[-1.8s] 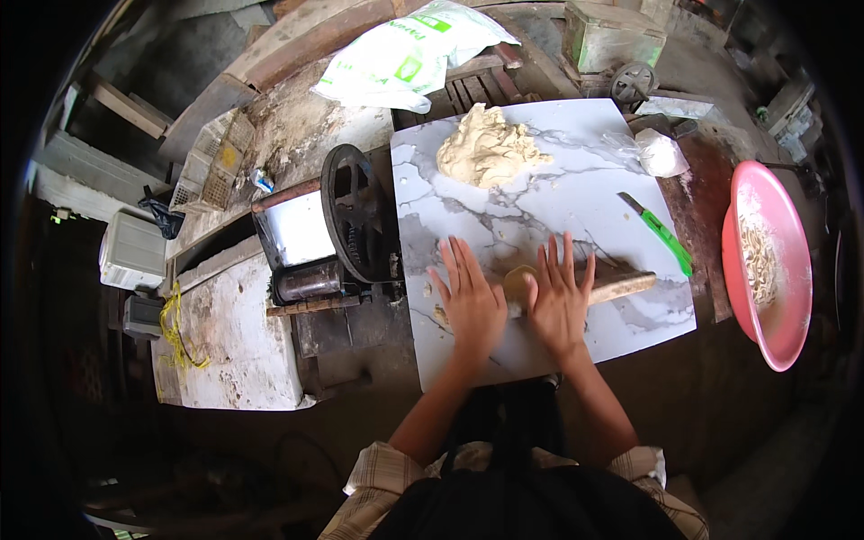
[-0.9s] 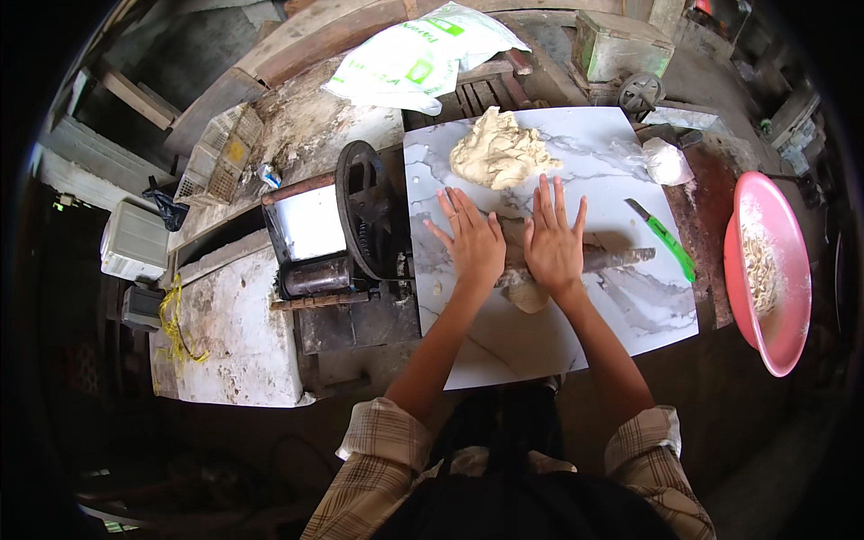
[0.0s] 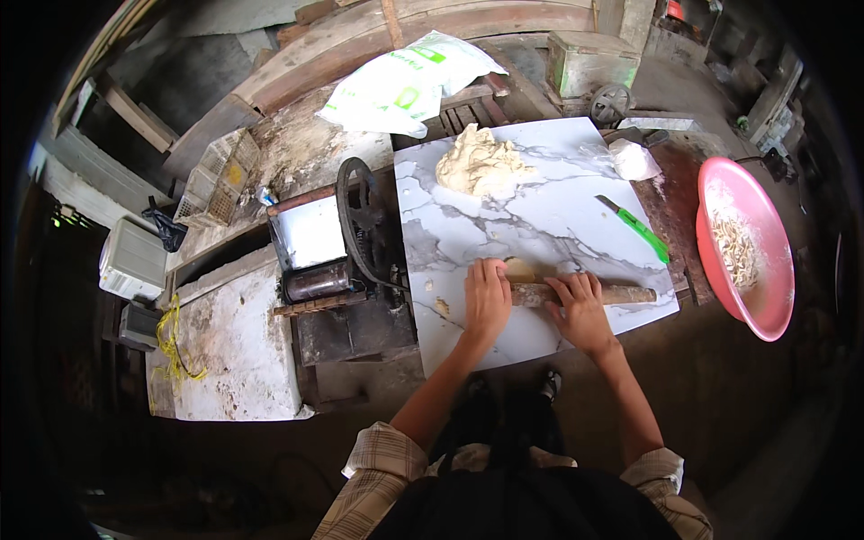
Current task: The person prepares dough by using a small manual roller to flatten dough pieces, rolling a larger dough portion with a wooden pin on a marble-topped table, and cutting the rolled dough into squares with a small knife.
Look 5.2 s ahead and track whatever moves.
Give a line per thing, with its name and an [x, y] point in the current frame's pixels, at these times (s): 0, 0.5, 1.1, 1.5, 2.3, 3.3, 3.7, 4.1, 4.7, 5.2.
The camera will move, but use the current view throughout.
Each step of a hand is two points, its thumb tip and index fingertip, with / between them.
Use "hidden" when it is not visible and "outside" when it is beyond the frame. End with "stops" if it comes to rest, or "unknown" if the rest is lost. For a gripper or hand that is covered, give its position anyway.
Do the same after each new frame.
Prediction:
wooden rolling pin: [564, 294] [570, 263] [567, 256] [568, 274] [573, 289] [543, 254] [543, 255] [553, 268] [540, 253] [564, 283]
left hand: [505, 273]/[506, 267] [497, 224]/[495, 214] [491, 231]/[485, 223] [501, 265]/[496, 257] [505, 286]/[506, 273] [460, 248]/[441, 237] [460, 253]/[432, 238] [483, 287]/[451, 272] [465, 258]/[436, 246] [513, 310]/[498, 294]
right hand: [547, 306]/[551, 281] [527, 221]/[545, 195] [517, 222]/[534, 195] [522, 265]/[525, 238] [557, 306]/[555, 274] [503, 242]/[498, 210] [501, 249]/[491, 220] [523, 286]/[510, 254] [497, 264]/[491, 228] [559, 301]/[543, 279]

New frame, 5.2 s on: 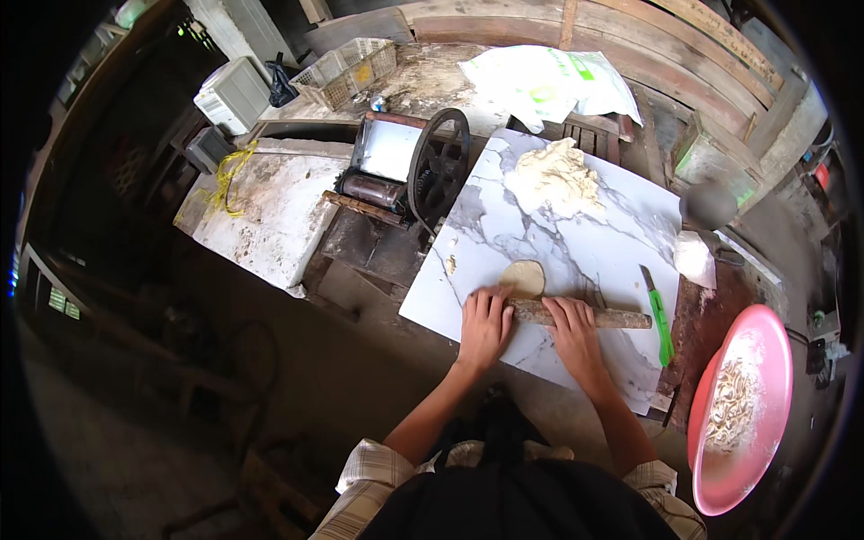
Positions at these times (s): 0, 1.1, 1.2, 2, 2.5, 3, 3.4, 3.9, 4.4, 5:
wooden rolling pin: [563, 315] [564, 275] [566, 290] [564, 303] [561, 283] [561, 265] [561, 271] [558, 277] [537, 295] [538, 283]
left hand: [507, 308]/[503, 285] [494, 233]/[489, 219] [497, 270]/[493, 254] [502, 292]/[498, 278] [498, 266]/[487, 247] [496, 219]/[490, 202] [493, 247]/[488, 236] [502, 252]/[500, 260] [477, 285]/[473, 271] [480, 253]/[469, 237]
right hand: [550, 328]/[548, 298] [528, 231]/[549, 202] [529, 273]/[545, 242] [527, 294]/[540, 264] [526, 267]/[541, 236] [526, 217]/[545, 185] [525, 245]/[535, 215] [552, 292]/[558, 265] [517, 283]/[528, 255] [511, 245]/[530, 214]

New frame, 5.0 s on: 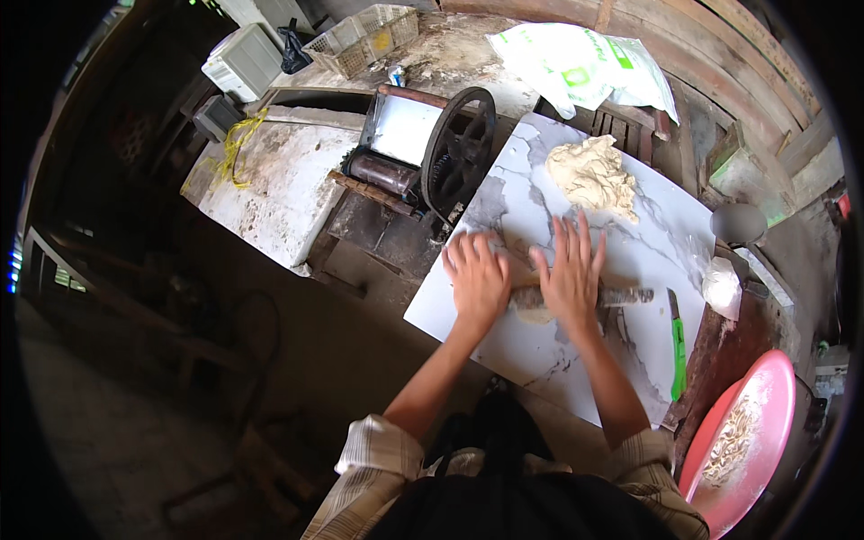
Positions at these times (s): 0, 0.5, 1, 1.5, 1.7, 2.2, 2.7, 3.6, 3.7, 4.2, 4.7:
wooden rolling pin: [560, 297] [565, 279] [560, 325] [568, 316] [570, 322] [576, 289] [575, 294] [577, 281] [575, 289] [582, 273] [576, 290]
left hand: [499, 255]/[489, 236] [510, 211]/[504, 192] [507, 297]/[511, 283] [529, 324]/[530, 288] [543, 277]/[526, 244] [552, 211]/[535, 186] [549, 226]/[530, 199] [542, 203]/[525, 180] [538, 228]/[524, 213] [549, 200]/[536, 197] [543, 237]/[533, 243]
right hand: [535, 251]/[559, 217] [544, 214]/[575, 189] [535, 323]/[550, 286] [570, 331]/[579, 304] [559, 296]/[583, 278] [570, 222]/[604, 201] [568, 239]/[604, 213] [590, 222]/[626, 204] [588, 244]/[624, 226] [598, 216]/[639, 203] [586, 255]/[615, 237]

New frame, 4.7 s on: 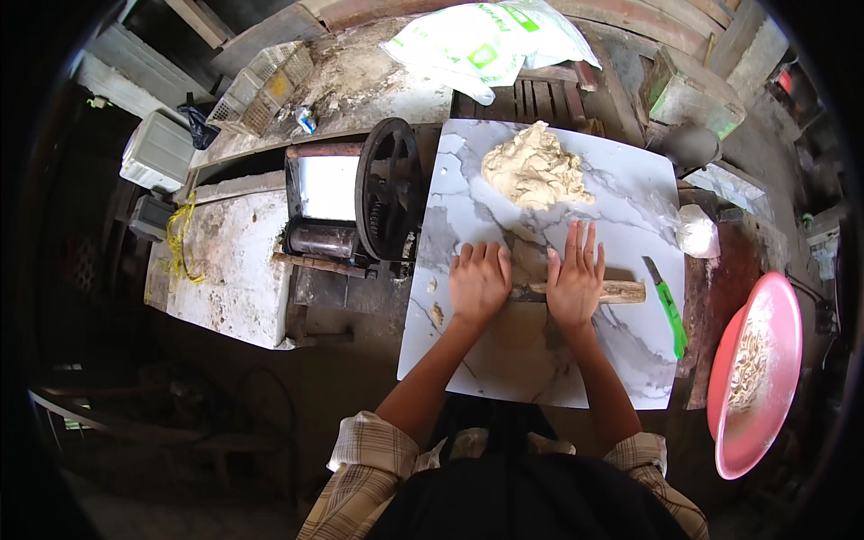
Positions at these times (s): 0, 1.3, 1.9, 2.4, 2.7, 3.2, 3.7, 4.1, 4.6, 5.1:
wooden rolling pin: [551, 292] [548, 281] [553, 301] [552, 291] [555, 318] [541, 323] [540, 321] [538, 289] [539, 315] [541, 326]
left hand: [502, 252]/[494, 260] [495, 274]/[485, 270] [505, 277]/[498, 283] [506, 270]/[495, 270] [511, 322]/[502, 311] [480, 304]/[475, 300] [476, 300]/[468, 290] [471, 243]/[463, 237] [486, 287]/[480, 280] [489, 311]/[486, 306]
right hand: [549, 254]/[573, 225] [552, 289]/[561, 268] [549, 283]/[555, 261] [544, 274]/[556, 247] [551, 330]/[559, 300] [513, 297]/[530, 269] [508, 288]/[527, 249] [502, 231]/[530, 197] [558, 288]/[570, 284] [564, 314]/[571, 287]

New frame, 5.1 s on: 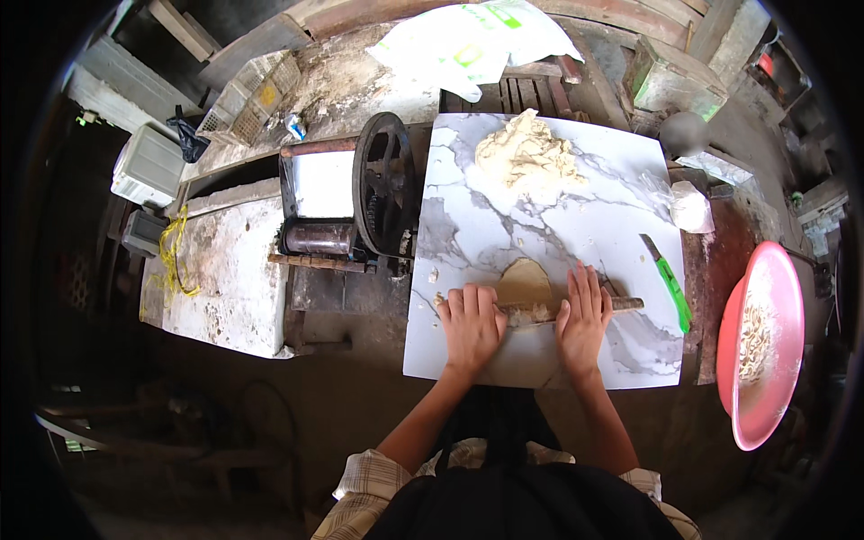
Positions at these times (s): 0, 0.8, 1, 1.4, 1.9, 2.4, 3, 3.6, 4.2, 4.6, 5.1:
wooden rolling pin: [545, 310] [538, 316] [542, 303] [539, 268] [539, 301] [537, 300] [568, 290] [573, 297] [573, 288] [577, 314] [575, 304]
left hand: [492, 300]/[489, 294] [496, 320]/[488, 299] [499, 313]/[488, 289] [488, 228]/[476, 224] [481, 283]/[473, 279] [496, 297]/[479, 283] [523, 272]/[521, 263] [508, 271]/[494, 232] [504, 260]/[488, 219] [509, 291]/[496, 251] [514, 264]/[492, 230]
right hand: [568, 297]/[572, 269] [551, 325]/[567, 289] [552, 320]/[560, 291] [554, 226]/[564, 235] [557, 280]/[566, 276] [539, 295]/[558, 281] [580, 281]/[589, 274] [545, 280]/[566, 248] [544, 264]/[562, 236] [543, 301]/[566, 267] [545, 281]/[570, 247]

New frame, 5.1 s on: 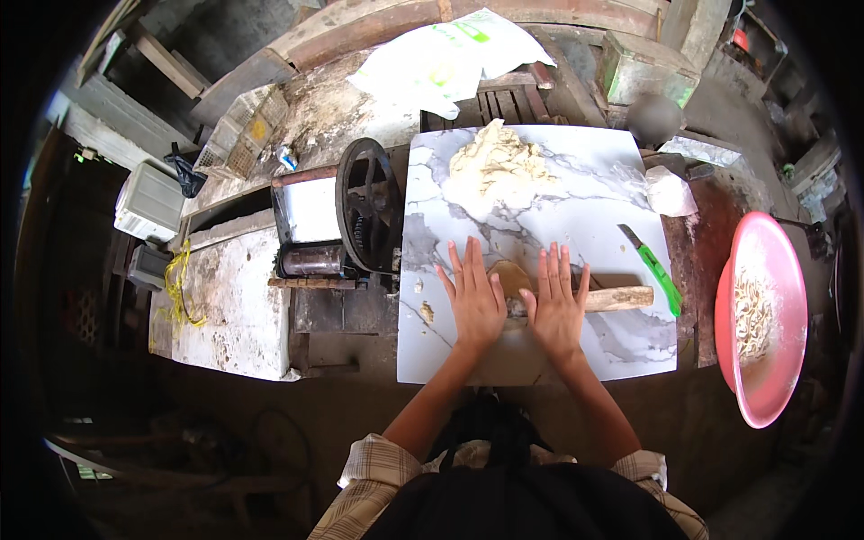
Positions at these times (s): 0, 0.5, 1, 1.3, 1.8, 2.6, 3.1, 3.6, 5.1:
wooden rolling pin: [560, 301] [558, 284] [559, 267] [565, 303] [607, 250] [611, 258] [622, 248] stops
small green-handled knife: [655, 267] [655, 267] [655, 267] [655, 267] [655, 267] [636, 230] [561, 272] [550, 274] [569, 252]
left hand: [495, 268]/[471, 237] [493, 246]/[461, 219] [512, 214]/[488, 178] [524, 318]/[526, 278] [602, 245]/[611, 221] [620, 227]/[594, 190] [506, 327]/[489, 288] [507, 337]/[488, 296] [509, 262]/[507, 254]
right hand: [527, 281]/[548, 246] [521, 260]/[547, 227] [533, 220]/[561, 194] [552, 314]/[563, 277] [609, 275]/[632, 259] [625, 237]/[627, 232] [533, 276]/[536, 267] [527, 279]/[526, 275] [529, 271]/[526, 243]

